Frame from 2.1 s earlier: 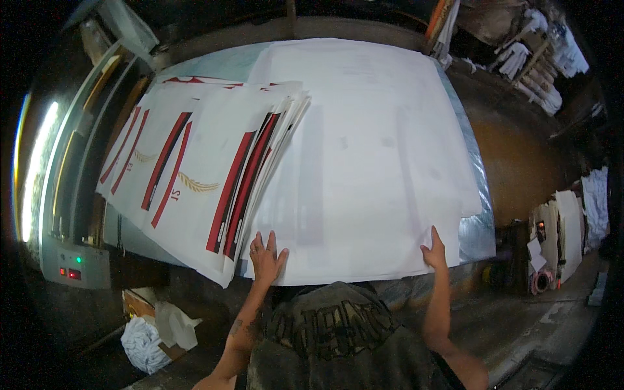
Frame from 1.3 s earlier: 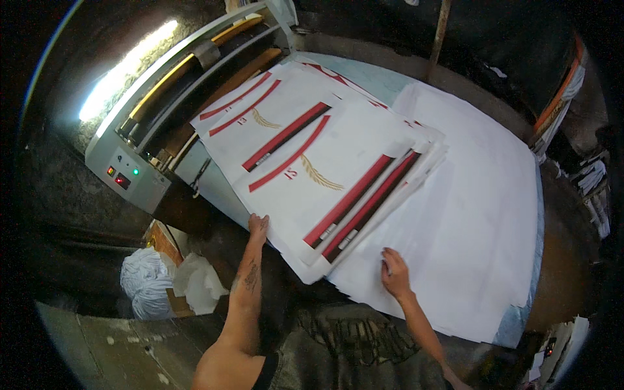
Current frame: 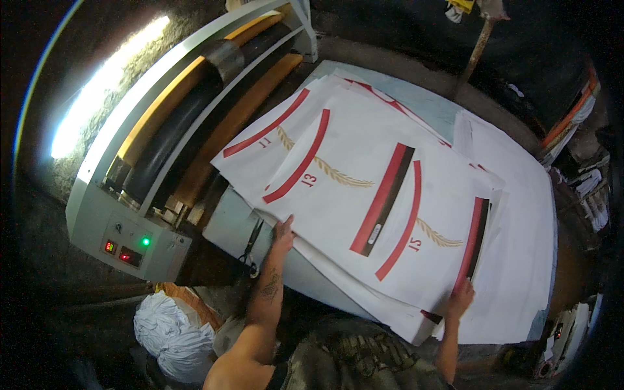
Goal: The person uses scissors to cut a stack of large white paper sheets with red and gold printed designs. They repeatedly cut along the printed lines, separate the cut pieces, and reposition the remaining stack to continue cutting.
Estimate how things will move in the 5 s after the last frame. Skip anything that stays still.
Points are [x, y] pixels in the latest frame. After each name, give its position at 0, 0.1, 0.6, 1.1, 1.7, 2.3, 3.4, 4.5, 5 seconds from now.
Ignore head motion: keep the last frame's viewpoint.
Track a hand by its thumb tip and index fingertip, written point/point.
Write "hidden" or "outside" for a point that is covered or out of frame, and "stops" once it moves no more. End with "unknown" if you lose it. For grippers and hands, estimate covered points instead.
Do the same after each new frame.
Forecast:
black metal scissors: [251, 249] [251, 249] [270, 244] [290, 239] [295, 258] [324, 306] [337, 288] [377, 227] [396, 183]
printed paper sheet numbered 13: [336, 175] [336, 178] [340, 172] [340, 169] [334, 164] [334, 168] [333, 168] [339, 165] [342, 161]
printed paper sheet numbered 12: [437, 237] [436, 237] [430, 233] [431, 233] [426, 228] [424, 229] [420, 230] [423, 230] [425, 226]
left hand: [293, 218]/[290, 212] [293, 214]/[290, 209] [288, 222]/[293, 219] [291, 205]/[299, 209] [319, 226]/[324, 228] [332, 244]/[335, 242] [344, 263]/[343, 257] [340, 260]/[338, 253] [337, 261]/[334, 256]
right hand: [450, 291]/[459, 281] [403, 293]/[407, 283] [244, 246]/[248, 245] [293, 248]/[297, 248] [301, 270]/[306, 263] [319, 315]/[310, 320] [332, 294]/[319, 304] [370, 229]/[360, 248] [391, 185]/[381, 201]

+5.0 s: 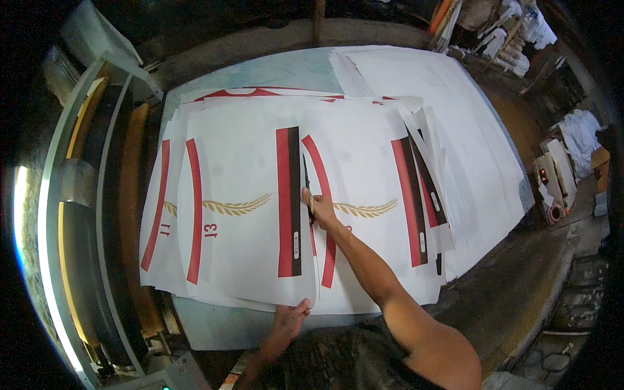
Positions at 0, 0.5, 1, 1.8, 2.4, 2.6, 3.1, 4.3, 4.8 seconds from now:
black metal scissors: [308, 185] [299, 126] [307, 209] [370, 254] [352, 311] [347, 298] [344, 298] [324, 192] [312, 127]
printed paper sheet numbered 12: [367, 210] [368, 194] [370, 208] [415, 196] stops
printed paper sheet with crest: hidden hidden hidden [348, 181] [353, 198] [353, 198] [354, 204] [352, 191] [352, 203]
paper sheet with red and black stripe: hidden hidden [300, 168] [306, 197] [305, 202] [305, 201] [307, 205] [306, 192] [302, 184]
left hand: [308, 300]/[302, 293] [312, 314]/[307, 312] [308, 302]/[305, 298] [317, 299]/[314, 297] [322, 273]/[323, 273] [326, 269]/[324, 268] [328, 273]/[325, 273] [324, 285]/[322, 286] [325, 296]/[326, 301]
right hand: [304, 189]/[306, 209] [294, 126]/[299, 143] [310, 226]/[325, 210] [367, 274]/[380, 269] [357, 319]/[353, 328] [350, 307]/[345, 319] [343, 306]/[346, 318] [321, 196]/[323, 215] [307, 129]/[313, 146]

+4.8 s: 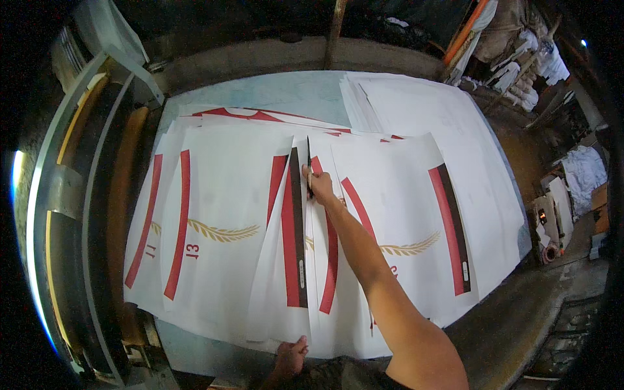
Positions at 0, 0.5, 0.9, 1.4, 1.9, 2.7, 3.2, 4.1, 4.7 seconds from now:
black metal scissors: [309, 164] [348, 312] [286, 348] [273, 350] stops
printed paper sheet numbered 13: [224, 234] [224, 234] [224, 234] [224, 234] [224, 234] [224, 234] [224, 234] [222, 235] [262, 231]
printed paper sheet numbered 12: [409, 248] [409, 248] [409, 248] [414, 250] [382, 253] [366, 248] [361, 254] stops
printed paper sheet with crest: [341, 253] [343, 251] [343, 251] [344, 250] [315, 262] [305, 269] [305, 263] hidden hidden
paper sheet with red and black stripe: [291, 234] [296, 246] [285, 257] [285, 257] [285, 257] [285, 257] [285, 257] [294, 250] [364, 235]
left hand: [305, 338]/[305, 342] [315, 329]/[300, 308] [316, 296]/[301, 275] [310, 291]/[305, 268] [324, 301]/[310, 285] [330, 303]/[316, 287] [329, 314]/[318, 296] [292, 321]/[286, 311] [211, 305]/[215, 304]
right hand: [303, 166]/[308, 184] [345, 327]/[353, 321] [297, 351]/[298, 345] [346, 319]/[358, 304] [337, 312]/[354, 289] [350, 317]/[343, 302] [378, 304]/[373, 298] [323, 312]/[327, 309] [369, 281]/[367, 267]

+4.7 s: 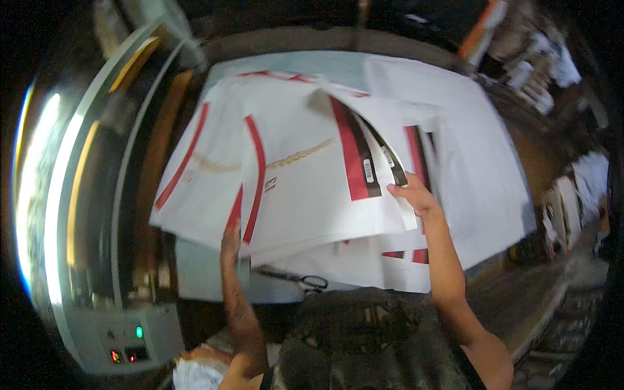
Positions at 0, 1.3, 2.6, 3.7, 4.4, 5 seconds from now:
printed paper sheet numbered 13: [300, 156] [386, 172] [468, 156] [496, 205] [486, 194] [492, 188]
paper sheet with red and black stripe: [385, 161] [438, 175] [451, 167] [476, 223] [461, 218] [465, 202]
left hand: [242, 221]/[244, 227] [336, 219]/[321, 206] [425, 216]/[429, 212] [459, 196]/[445, 185] [452, 193]/[440, 177] [451, 194]/[437, 176]
right hand: [390, 191]/[388, 183] [451, 213]/[451, 203] [511, 174]/[509, 168] [506, 247]/[505, 253] [487, 233]/[486, 236] [492, 232]/[493, 234]

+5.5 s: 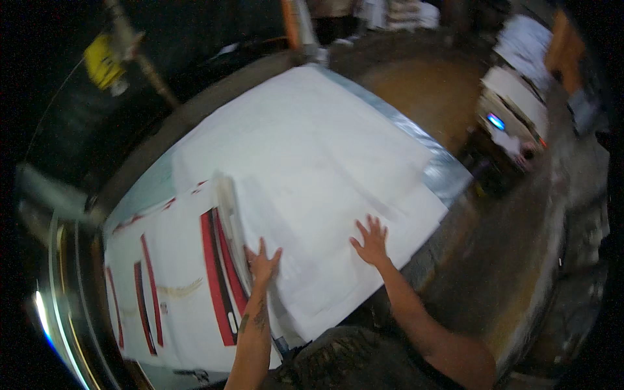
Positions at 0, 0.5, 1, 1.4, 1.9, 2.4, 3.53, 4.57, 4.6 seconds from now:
black metal scissors: [195, 374] [195, 374] [195, 374] [194, 371] [201, 380] [171, 369] [147, 320] [130, 243] [128, 242]
printed paper sheet numbered 11: [127, 310] [127, 310] [127, 313] [128, 313] [126, 324] [126, 325] [121, 324] [128, 318] [129, 317]
printed paper sheet numbered 10: [180, 290] [180, 290] [195, 272] [195, 276] [172, 282] [164, 288] [160, 288] [180, 282] [183, 281]
left hand: [282, 251]/[260, 238] [268, 293]/[264, 285] [179, 345]/[181, 347] [170, 342]/[171, 342] [169, 349]/[172, 344] [176, 350]/[176, 346] [172, 357]/[173, 359] [184, 376]/[188, 377] [186, 377]/[188, 379]
right hand: [355, 240]/[363, 221] [338, 239]/[337, 224] [220, 369]/[211, 365] [214, 375]/[209, 370] [212, 387]/[224, 386] [178, 372]/[189, 382] [151, 321]/[162, 331] [133, 246]/[141, 254] [132, 244]/[140, 252]

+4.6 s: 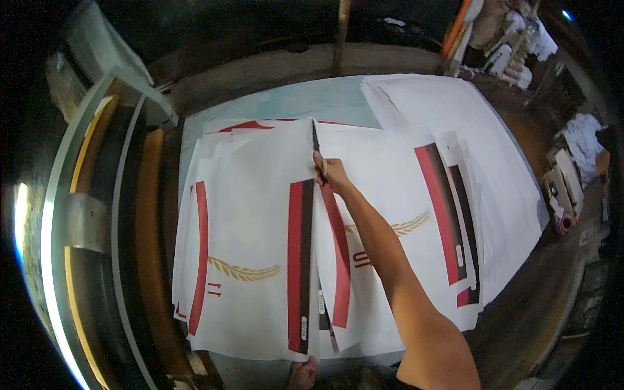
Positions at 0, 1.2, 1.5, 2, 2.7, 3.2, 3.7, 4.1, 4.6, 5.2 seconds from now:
black metal scissors: [317, 149] [429, 220] [432, 257] [357, 378] [340, 360] [341, 308] [340, 225] [339, 150] [378, 357] [341, 358]
printed paper sheet numbered 11: [246, 271] [236, 263] stops
printed paper sheet numbered 10: [393, 228] [439, 220] [450, 224] stops
printed paper sheet with crest: hidden [371, 238] [375, 244] [378, 256] [379, 253] [381, 252] [382, 241] [376, 259] [378, 249] [379, 251]
paper sheet with red and black stripe: hidden [315, 248] [315, 250] [320, 263] [320, 261] [319, 261] [317, 254] [315, 252] [319, 252] [320, 260]
left hand: [312, 363]/[314, 366] [315, 346]/[296, 345] [319, 347]/[307, 342] [319, 336]/[318, 332] [324, 338]/[318, 331] [322, 344]/[316, 338] [317, 354]/[314, 349] [322, 368]/[315, 358] [337, 326]/[323, 311] [345, 312]/[339, 292]
right hand: [313, 154]/[318, 171] [422, 237]/[438, 229] [422, 279]/[435, 269] [360, 385]/[356, 387] [336, 363]/[335, 371] [336, 308]/[333, 323] [334, 226]/[334, 246] [331, 151]/[334, 169] [384, 360]/[383, 351] [390, 315]/[401, 296]

